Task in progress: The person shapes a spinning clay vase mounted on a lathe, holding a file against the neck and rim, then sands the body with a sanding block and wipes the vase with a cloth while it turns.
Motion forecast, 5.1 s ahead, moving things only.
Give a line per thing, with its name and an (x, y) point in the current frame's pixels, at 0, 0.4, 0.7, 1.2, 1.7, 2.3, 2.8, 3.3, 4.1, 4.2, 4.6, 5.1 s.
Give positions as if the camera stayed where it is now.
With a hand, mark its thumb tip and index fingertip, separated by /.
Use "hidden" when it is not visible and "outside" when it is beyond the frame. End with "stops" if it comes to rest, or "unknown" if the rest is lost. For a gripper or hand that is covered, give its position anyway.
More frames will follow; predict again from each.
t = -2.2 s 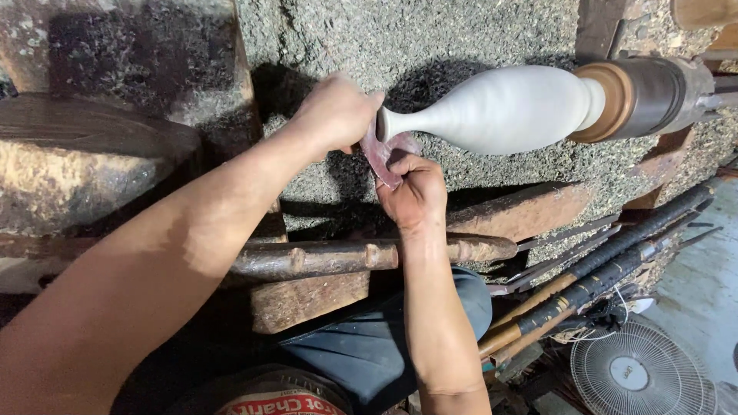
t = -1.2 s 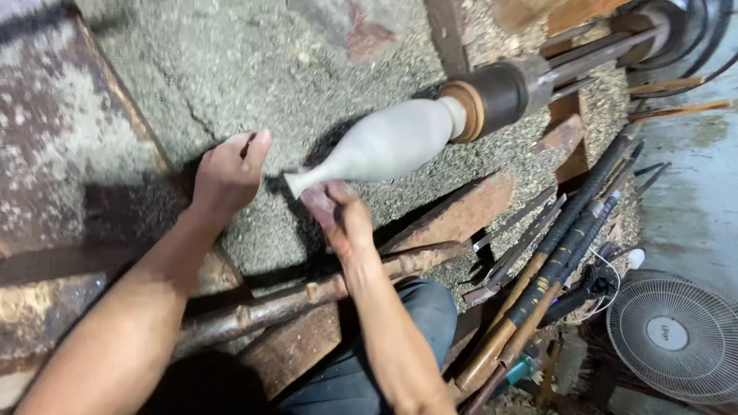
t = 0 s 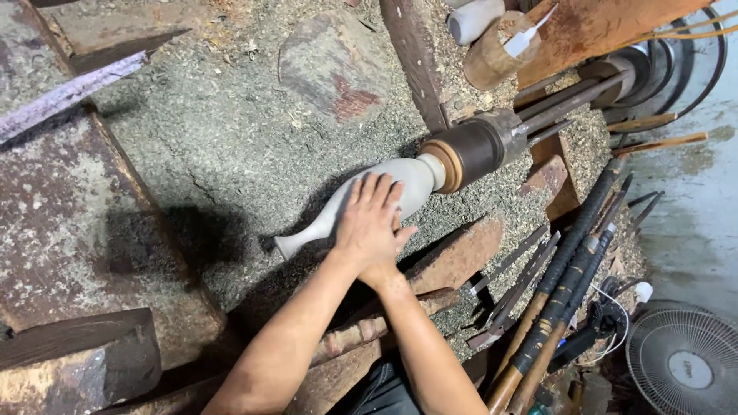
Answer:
maroon sandpaper sheet: hidden hidden (399, 195) (350, 213) (376, 204) (407, 192) (370, 226) (404, 208) (411, 198) (409, 201) (402, 208) (386, 218)
left hand: (416, 225)/(396, 181) (441, 196)/(405, 159) (421, 201)/(381, 168) (380, 220)/(338, 183) (446, 216)/(406, 163) (436, 231)/(398, 209) (374, 261)/(344, 202) (237, 373)/(203, 346) (257, 370)/(210, 350) (260, 371)/(215, 351) (262, 364)/(216, 356) (270, 366)/(222, 358)
right hand: (340, 244)/(352, 209) (369, 233)/(382, 187) (351, 249)/(356, 203) (314, 256)/(314, 218) (371, 238)/(374, 206) (351, 257)/(351, 214) (367, 263)/(363, 233) (411, 198)/(406, 180) (409, 201)/(408, 179) (406, 207)/(403, 181) (407, 206)/(406, 184) (391, 227)/(388, 188)

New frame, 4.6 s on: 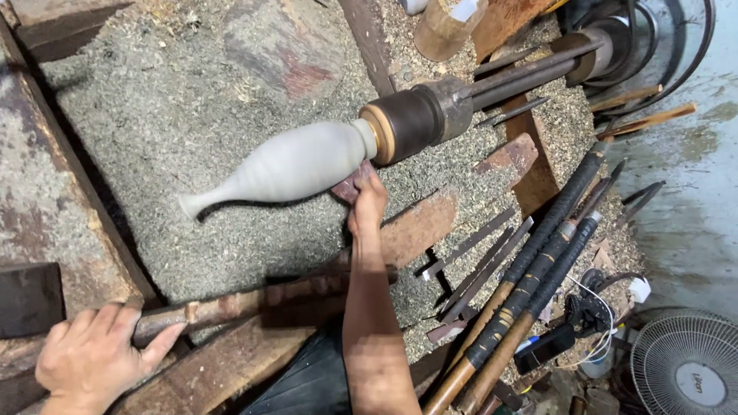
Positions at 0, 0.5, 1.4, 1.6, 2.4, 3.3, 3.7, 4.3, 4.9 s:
maroon sandpaper sheet: (352, 184) (333, 193) (338, 190) (344, 198) (330, 151) (304, 172) (271, 179) (341, 163) (335, 198)
left hand: (176, 325)/(128, 313) (179, 326)/(129, 314) (178, 331)/(130, 310) (189, 341)/(140, 301) (350, 175)/(318, 128) (328, 200)/(284, 148) (301, 206)/(242, 160) (363, 195)/(326, 134) (327, 190)/(308, 190)
right hand: (355, 182)/(358, 160) (337, 202)/(336, 163) (339, 198)/(339, 165) (348, 192)/(352, 173) (286, 205)/(297, 175) (269, 221)/(275, 182) (261, 228)/(254, 195) (289, 207)/(305, 168) (361, 203)/(378, 167)

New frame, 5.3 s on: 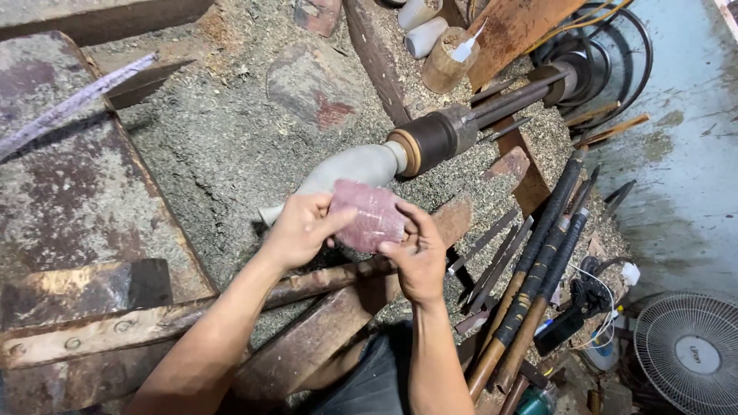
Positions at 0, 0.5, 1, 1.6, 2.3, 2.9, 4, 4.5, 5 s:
maroon sandpaper sheet: (367, 216) (360, 231) (391, 239) (406, 180) (385, 179) (390, 175) (382, 178) (382, 176) (367, 174)
left hand: (351, 209)/(356, 205) (364, 239)/(368, 227) (378, 238)/(374, 239) (396, 175)/(392, 174) (389, 185)/(391, 162) (396, 167)/(372, 170) (391, 185)/(369, 174) (395, 185)/(368, 164) (382, 196)/(369, 143)
right hand: (384, 245)/(399, 202) (386, 236)/(381, 223) (410, 239)/(413, 226) (403, 184)/(404, 179) (389, 187)/(388, 178) (387, 185)/(385, 171) (415, 173)/(382, 171) (416, 172)/(387, 173) (411, 177)/(377, 168)

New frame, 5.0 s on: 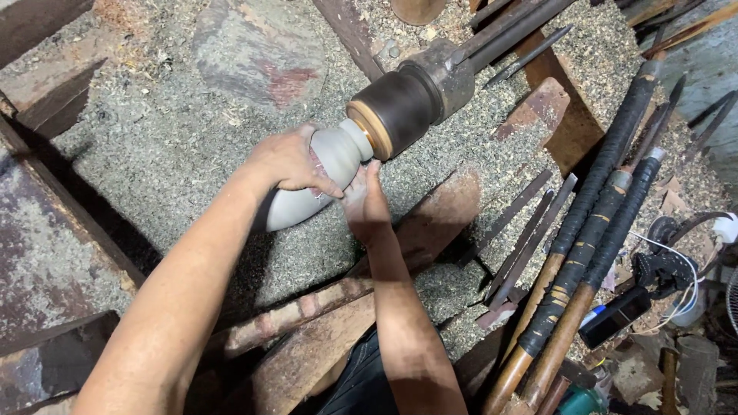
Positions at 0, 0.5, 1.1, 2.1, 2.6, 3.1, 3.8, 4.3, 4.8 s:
maroon sandpaper sheet: (317, 173) (276, 193) (310, 172) (297, 184) (255, 214) (261, 213) hidden hidden hidden
left hand: (337, 202)/(317, 128) (300, 237)/(293, 138) (324, 210)/(317, 110) (313, 224)/(310, 123) (266, 254)/(275, 153) (264, 253)/(289, 154) (299, 230)/(321, 133) (263, 255)/(284, 165) (316, 226)/(336, 129)
right hand: (381, 160)/(343, 152) (378, 161)/(347, 152) (376, 162)/(345, 155) (376, 166)/(343, 161) (337, 194)/(338, 191) (327, 200)/(328, 190) (302, 220)/(291, 194) (252, 257)/(251, 218) (288, 240)/(304, 181)

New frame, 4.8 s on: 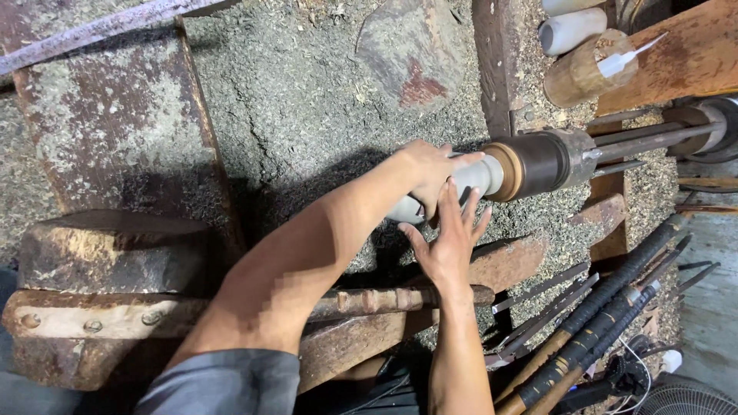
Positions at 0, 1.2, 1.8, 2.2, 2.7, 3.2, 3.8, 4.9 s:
maroon sandpaper sheet: hidden hidden hidden (497, 176) (486, 187) (500, 191) (489, 191) (480, 184)
left hand: (425, 226)/(482, 155) (393, 220)/(455, 151) (473, 221)/(495, 148) (486, 171)/(511, 182) (493, 167)/(485, 167) (499, 168)/(499, 167) (487, 169)/(480, 167) (469, 171)/(465, 172)
right hand: (401, 228)/(444, 186) (373, 234)/(414, 186) (461, 209)/(465, 198) (493, 197)/(490, 190) (483, 197)/(486, 200) (497, 195)/(502, 195) (486, 196)/(490, 195) (478, 194)/(482, 186)

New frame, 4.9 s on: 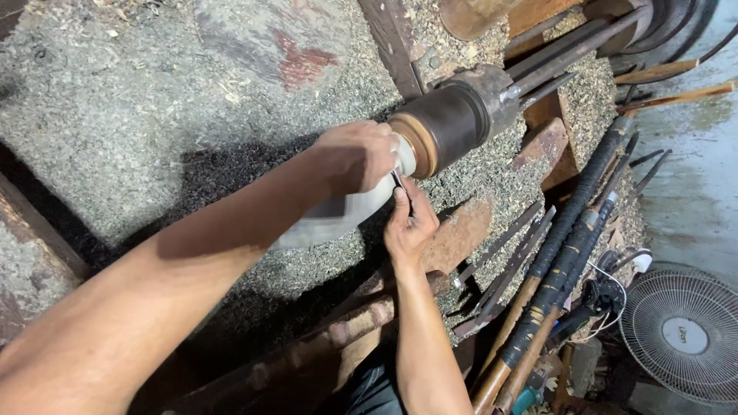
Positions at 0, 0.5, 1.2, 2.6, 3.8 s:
maroon sandpaper sheet: (398, 179) (394, 181) (291, 222) (216, 250) (371, 191)
left hand: (379, 170)/(377, 170) (369, 172)/(368, 171) (278, 260)/(277, 227) (212, 266)/(175, 242) (371, 196)/(367, 121)
right hand: (400, 189)/(403, 178) (399, 196)/(404, 182) (318, 233)/(323, 227) (218, 259)/(247, 277) (374, 205)/(371, 217)

